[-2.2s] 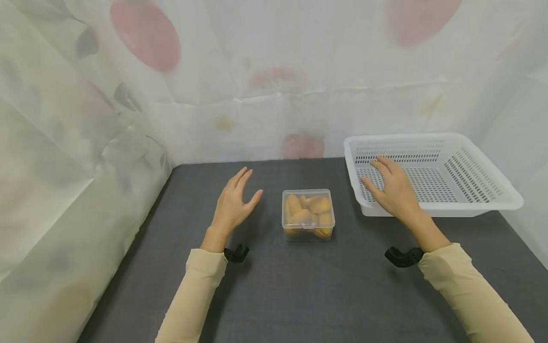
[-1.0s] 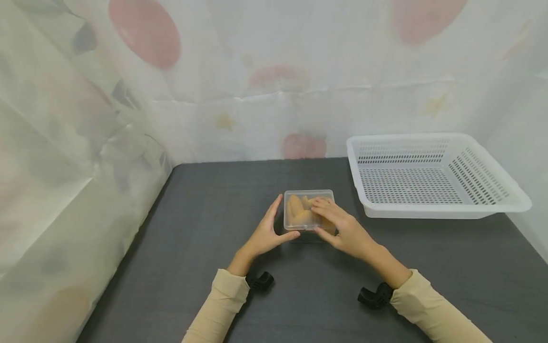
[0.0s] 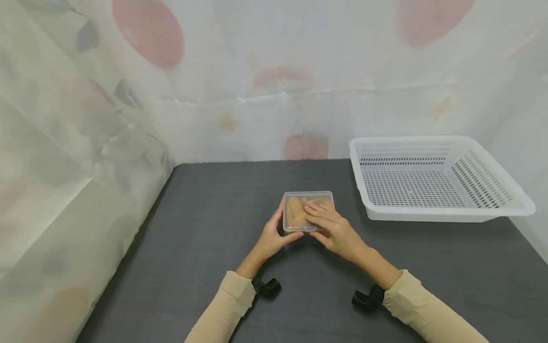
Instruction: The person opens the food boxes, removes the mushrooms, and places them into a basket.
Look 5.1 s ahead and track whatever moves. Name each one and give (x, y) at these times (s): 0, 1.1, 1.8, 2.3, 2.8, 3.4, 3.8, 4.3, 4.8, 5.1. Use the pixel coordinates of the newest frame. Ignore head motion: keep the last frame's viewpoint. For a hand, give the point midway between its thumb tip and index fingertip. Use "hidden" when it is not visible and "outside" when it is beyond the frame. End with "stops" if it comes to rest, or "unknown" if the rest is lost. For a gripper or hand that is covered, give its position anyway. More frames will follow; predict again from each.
right hand: (302, 226) (299, 225) (301, 225) (299, 224) (301, 224) (301, 222) (301, 217) (307, 208) (318, 222) (322, 230)

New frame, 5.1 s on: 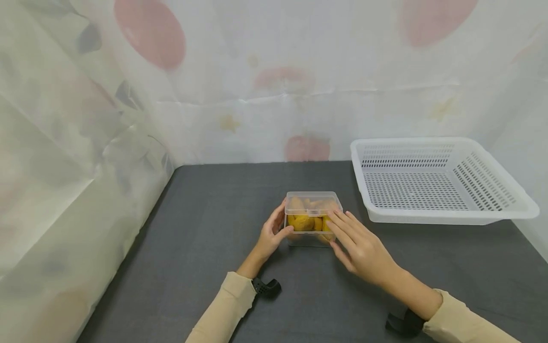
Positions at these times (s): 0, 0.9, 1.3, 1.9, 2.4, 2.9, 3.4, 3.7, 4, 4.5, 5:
right hand: (323, 232) (325, 213) (323, 200) (321, 188) (318, 178) (315, 169) (313, 166) (315, 166) (319, 166) (327, 184) (324, 202)

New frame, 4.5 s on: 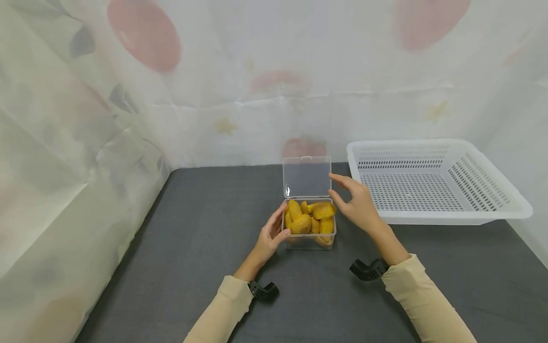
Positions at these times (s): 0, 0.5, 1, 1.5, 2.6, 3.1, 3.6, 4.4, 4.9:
yellow mushroom: (323, 212) (323, 212) (324, 212) (324, 213) (326, 212) (326, 212) (326, 212) (344, 195) (371, 186)
right hand: (323, 185) (321, 204) (321, 210) (321, 212) (322, 211) (323, 210) (323, 208) (346, 190) (375, 179)

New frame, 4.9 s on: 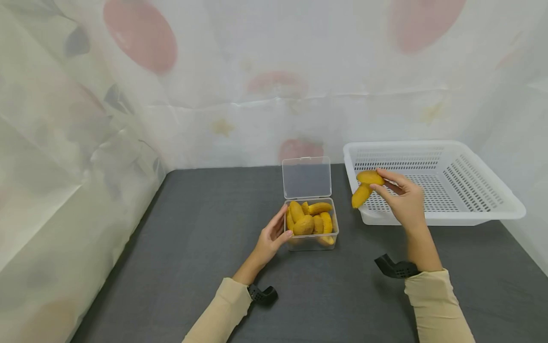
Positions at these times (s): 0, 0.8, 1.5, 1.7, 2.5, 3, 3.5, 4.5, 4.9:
yellow mushroom: (301, 219) (301, 219) (301, 219) (301, 219) (301, 219) (301, 218) (301, 218) (306, 207) (321, 197)
right hand: (371, 180) (382, 179) (345, 189) (330, 198) (303, 219) (300, 222) (300, 223) (307, 215) (323, 204)

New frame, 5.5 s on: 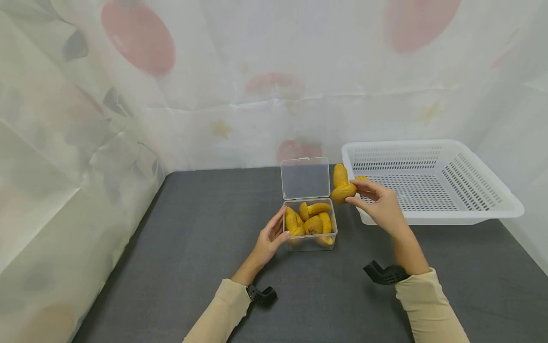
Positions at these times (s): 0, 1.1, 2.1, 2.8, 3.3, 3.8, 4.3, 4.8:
yellow mushroom: (342, 186) (375, 177) hidden (381, 202) stops
right hand: (345, 192) (376, 184) (348, 198) (318, 210) (305, 209) (299, 207) stops

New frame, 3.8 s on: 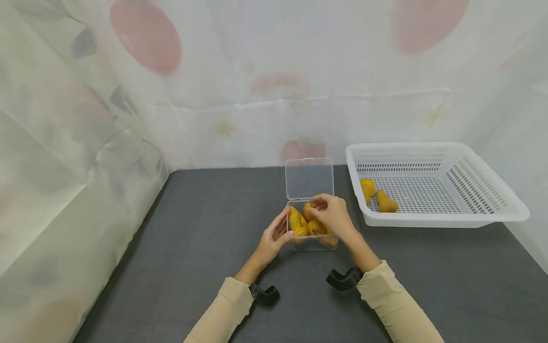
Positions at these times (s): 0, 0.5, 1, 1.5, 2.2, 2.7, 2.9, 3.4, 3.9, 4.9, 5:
yellow mushroom: (312, 211) (311, 211) (312, 211) (312, 210) (310, 211) (312, 208) (310, 208) (311, 208) (329, 196) (370, 187) (374, 187)
right hand: (303, 207) (303, 208) (304, 209) (306, 208) (304, 207) (302, 213) (304, 214) (310, 214) (329, 203) (369, 191) (373, 192)

